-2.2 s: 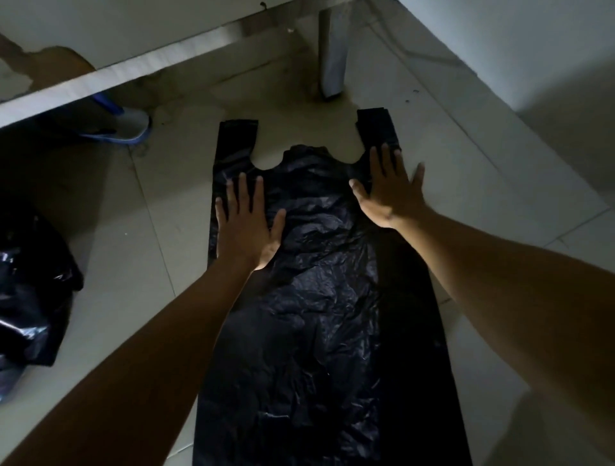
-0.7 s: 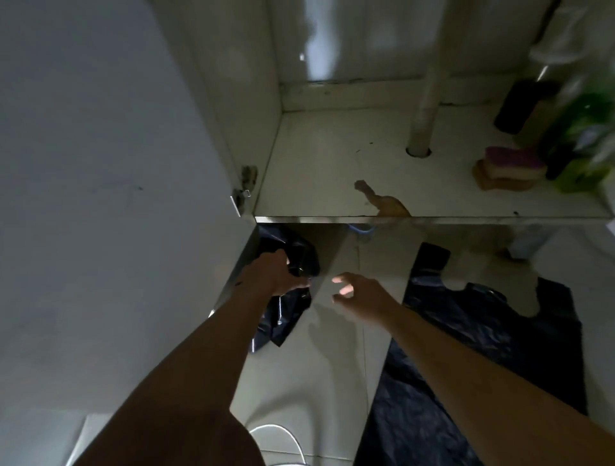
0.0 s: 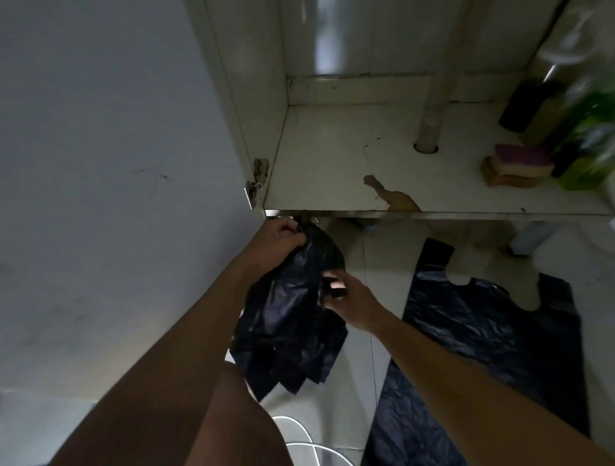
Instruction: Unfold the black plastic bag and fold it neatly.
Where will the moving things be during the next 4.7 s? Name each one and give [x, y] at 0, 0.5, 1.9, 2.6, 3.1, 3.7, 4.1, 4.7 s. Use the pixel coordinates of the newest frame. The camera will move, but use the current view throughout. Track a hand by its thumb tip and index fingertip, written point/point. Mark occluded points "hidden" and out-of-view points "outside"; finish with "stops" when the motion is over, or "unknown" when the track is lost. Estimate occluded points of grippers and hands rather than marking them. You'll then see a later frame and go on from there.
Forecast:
bunch of crumpled black plastic bags: [288, 307] [292, 296] [301, 286] [295, 287] [298, 298] [314, 330] [325, 326] [334, 286]
black plastic bag with handles: hidden hidden hidden hidden hidden [343, 237] [399, 193] [585, 173]
left hand: [303, 241]/[303, 239] [305, 229]/[299, 237] [302, 245]/[300, 247] [269, 225]/[270, 239] [259, 243]/[256, 240] [336, 304]/[335, 277] [344, 315]/[319, 291] [540, 140]/[465, 89]
right hand: [317, 300]/[323, 274] [315, 270]/[331, 243] [336, 227]/[327, 242] [337, 275]/[343, 281] [391, 223]/[368, 227] [390, 209]/[370, 212] [504, 127]/[470, 142] outside

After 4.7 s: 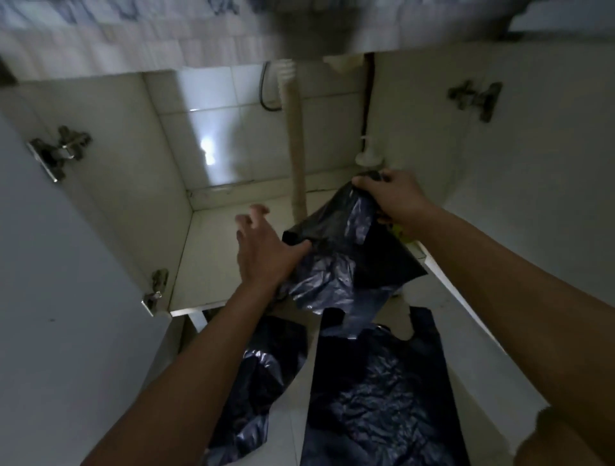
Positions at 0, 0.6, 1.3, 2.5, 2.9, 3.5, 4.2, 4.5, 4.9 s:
black plastic bag with handles: [346, 255] [337, 251] [391, 280] [405, 371] [385, 408] [387, 449] [384, 435] stops
left hand: [315, 242]/[273, 216] [331, 184]/[322, 198] [333, 229]/[332, 228] [338, 419]/[337, 408] outside/[328, 455] [352, 411]/[337, 409] [358, 359]/[344, 338] [358, 376]/[344, 349] [348, 385]/[339, 363]
right hand: [353, 176]/[359, 184] [423, 224]/[424, 230] [482, 263]/[481, 257] [488, 454]/[479, 435] outside [444, 456]/outside [421, 402]/[435, 380] [415, 396]/[432, 373] [413, 415]/[422, 387]

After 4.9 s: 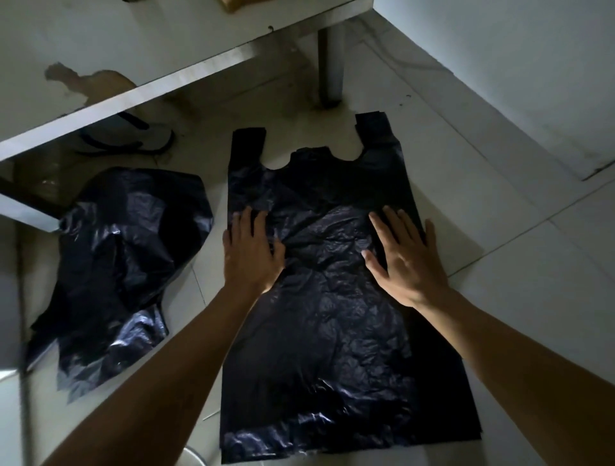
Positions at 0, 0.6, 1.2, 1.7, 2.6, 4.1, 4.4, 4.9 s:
bunch of crumpled black plastic bags: [125, 264] [125, 264] [125, 264] [110, 249] outside hidden hidden hidden
left hand: [276, 239]/[260, 215] [286, 266]/[264, 234] [146, 248]/[74, 243] [67, 257]/[65, 262] outside unknown
right hand: [366, 251]/[376, 216] [344, 281]/[355, 238] [246, 275]/[242, 242] [135, 276]/[158, 207] [79, 294]/[89, 292] unknown

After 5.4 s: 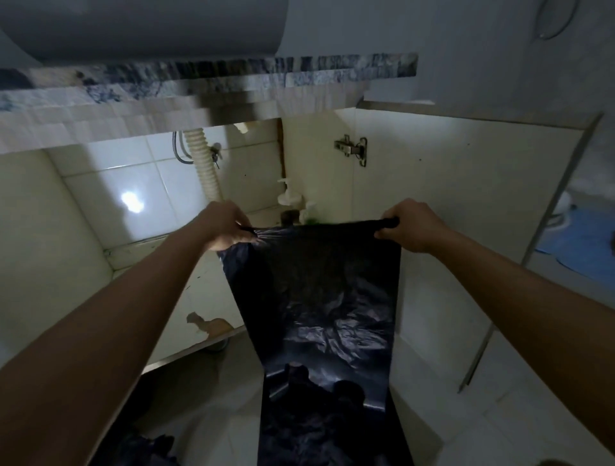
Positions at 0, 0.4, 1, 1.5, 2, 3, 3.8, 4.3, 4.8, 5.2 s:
bunch of crumpled black plastic bags: [139, 450] [139, 450] [139, 450] [139, 450] [139, 450] [139, 450] outside outside [122, 463] outside
black plastic bag with handles: [325, 303] [318, 284] [334, 383] [330, 439] [335, 453] [327, 450] stops
left hand: [257, 240]/[251, 237] [263, 227]/[257, 229] unknown
right hand: [375, 235]/[379, 233] [386, 217]/[387, 228] [424, 435]/[421, 434] outside outside outside/[357, 458] outside/[203, 443] [179, 424]/[183, 422] [139, 404]/[144, 403] [142, 429]/[145, 423]

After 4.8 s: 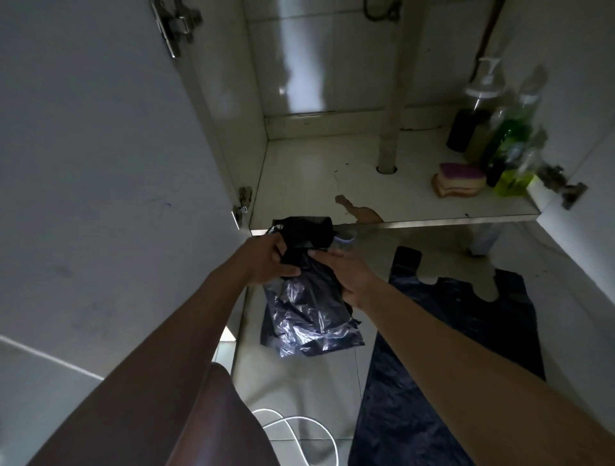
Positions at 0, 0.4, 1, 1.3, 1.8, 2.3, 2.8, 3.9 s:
bunch of crumpled black plastic bags: [307, 293] [289, 295] [273, 325] [314, 313] stops
black plastic bag with handles: hidden [286, 247] [277, 207] [331, 199] [426, 196] [501, 208] [578, 223] outside
left hand: [299, 273]/[284, 255] [253, 217]/[248, 221] [252, 137]/[248, 137] [339, 123]/[340, 120] [495, 114]/[495, 115] [533, 91]/[527, 109] [571, 131]/[563, 124] [614, 135]/[601, 130]
right hand: [308, 254]/[307, 256] [303, 276]/[305, 272] [292, 301]/[293, 301] [343, 225]/[374, 182] [474, 146]/[469, 157] [531, 136]/[524, 152] outside outside

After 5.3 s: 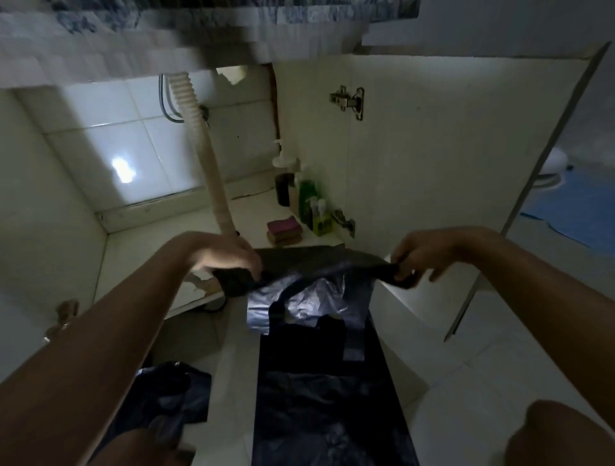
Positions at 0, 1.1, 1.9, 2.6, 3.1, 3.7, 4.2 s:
black plastic bag with handles: [312, 283] [326, 388] [329, 413] stops
left hand: [261, 277]/[257, 281] outside/[287, 459] [294, 413]/[284, 381] [271, 324]/[251, 330] [281, 313]/[272, 318] [269, 306]/[261, 315] [275, 315]/[258, 314]
right hand: [398, 278]/[393, 276] outside [353, 412]/[353, 386] [337, 379]/[343, 353] stops

